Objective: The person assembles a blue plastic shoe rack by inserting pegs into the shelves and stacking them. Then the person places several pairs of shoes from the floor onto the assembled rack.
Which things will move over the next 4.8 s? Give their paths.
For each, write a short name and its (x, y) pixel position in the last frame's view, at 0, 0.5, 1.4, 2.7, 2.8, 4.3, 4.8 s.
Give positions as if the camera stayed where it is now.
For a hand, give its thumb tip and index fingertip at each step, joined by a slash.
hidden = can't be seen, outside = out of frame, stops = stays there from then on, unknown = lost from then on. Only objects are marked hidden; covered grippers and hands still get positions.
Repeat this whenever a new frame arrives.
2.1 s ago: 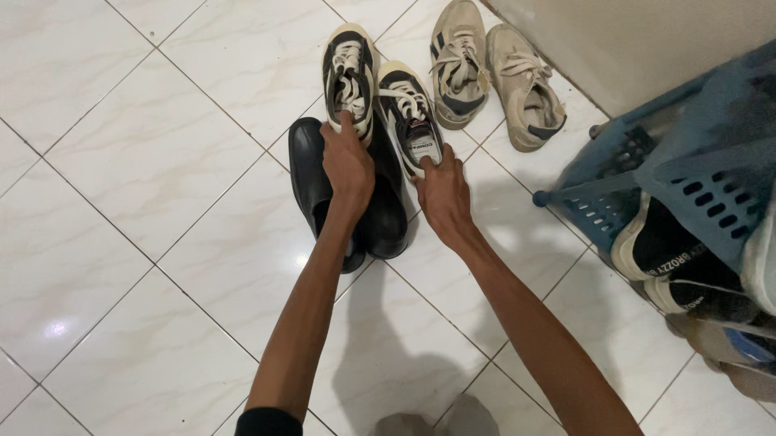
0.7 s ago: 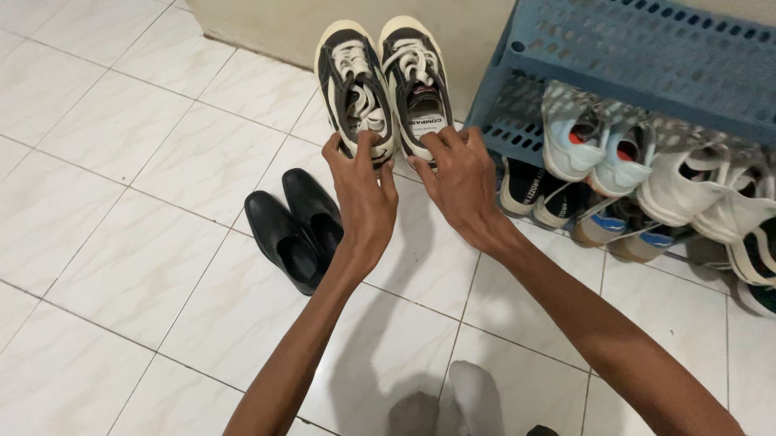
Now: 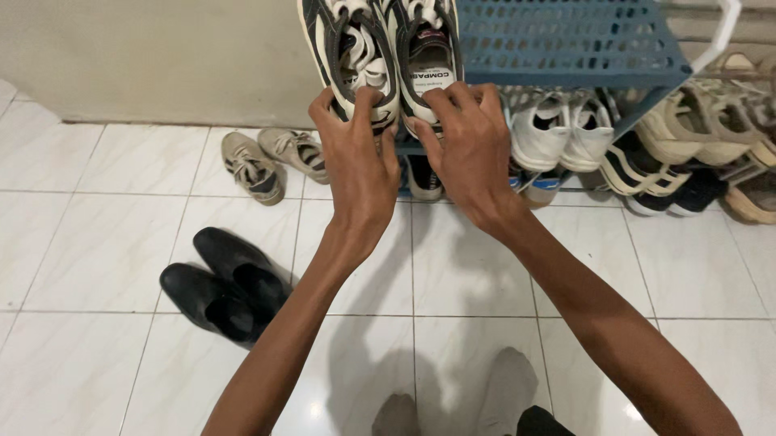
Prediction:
black and white sneaker: (354, 55) (492, 30) outside (608, 3) (605, 24) stops
black and white sneaker: (424, 51) (562, 36) outside outside (680, 18) stops
black leather slip-on shoe: (209, 304) (209, 304) (209, 304) (209, 304) (209, 304) (209, 292) (201, 283)
black leather slip-on shoe: (242, 271) (242, 271) (242, 271) (242, 271) (242, 271) (236, 266) (227, 253)
left hand: (386, 126)/(377, 92) (503, 110)/(505, 67) (610, 66)/(615, 26) (601, 75)/(606, 21) (579, 78)/(584, 22) (257, 326)/(218, 324) (252, 332)/(234, 320)
right hand: (416, 125)/(425, 98) (528, 112)/(544, 89) (635, 59)/(658, 27) (621, 67)/(638, 34) (592, 81)/(607, 51) (259, 307)/(254, 285) (255, 323)/(253, 304)

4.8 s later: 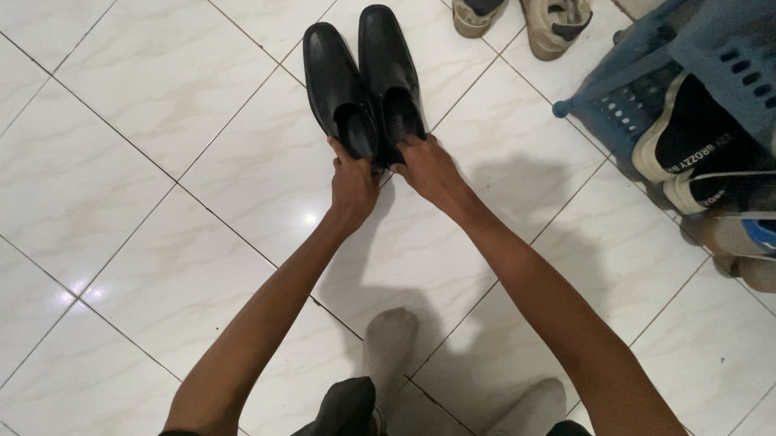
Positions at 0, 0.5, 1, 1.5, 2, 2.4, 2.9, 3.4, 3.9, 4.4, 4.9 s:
black leather slip-on shoe: (338, 92) (361, 71) (467, 47) outside hidden hidden outside outside outside outside outside
black leather slip-on shoe: (392, 80) (413, 64) (510, 43) outside outside outside outside outside outside outside outside
left hand: (377, 175)/(368, 152) (383, 159)/(375, 137) (451, 149)/(447, 121) (586, 97)/(590, 54) outside outside outside outside outside outside outside
right hand: (393, 171)/(402, 151) (406, 150)/(417, 134) (485, 144)/(498, 130) (635, 92)/(669, 67) outside outside outside outside outside outside outside

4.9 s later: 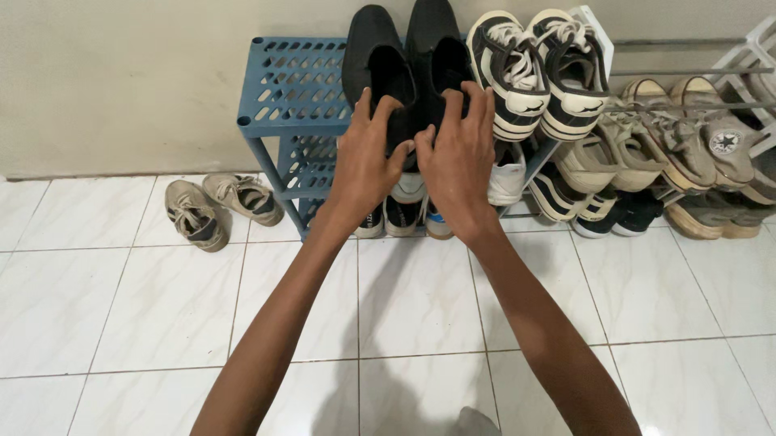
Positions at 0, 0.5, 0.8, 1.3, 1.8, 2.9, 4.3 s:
black leather slip-on shoe: (380, 78) (377, 100) (370, 129) stops
black leather slip-on shoe: (439, 65) (440, 77) (448, 126) stops
beige sneaker with dark stripes: (195, 216) (195, 216) (195, 216) (195, 216) (195, 216) (177, 236) (113, 179)
beige sneaker with dark stripes: (242, 199) (242, 199) (242, 199) (242, 199) (242, 199) (219, 221) (160, 159)
left hand: (414, 146)/(398, 105) (390, 170)/(367, 109) (336, 193)/(314, 145) (227, 245)/(202, 214) (202, 265)/(178, 243) (197, 279)/(190, 268) (122, 248)/(107, 219)
right hand: (430, 127)/(449, 94) (425, 147)/(429, 115) (361, 178)/(358, 150) (233, 238)/(228, 220) (226, 251)/(219, 235) (241, 260)/(240, 244) (167, 220)/(156, 200)

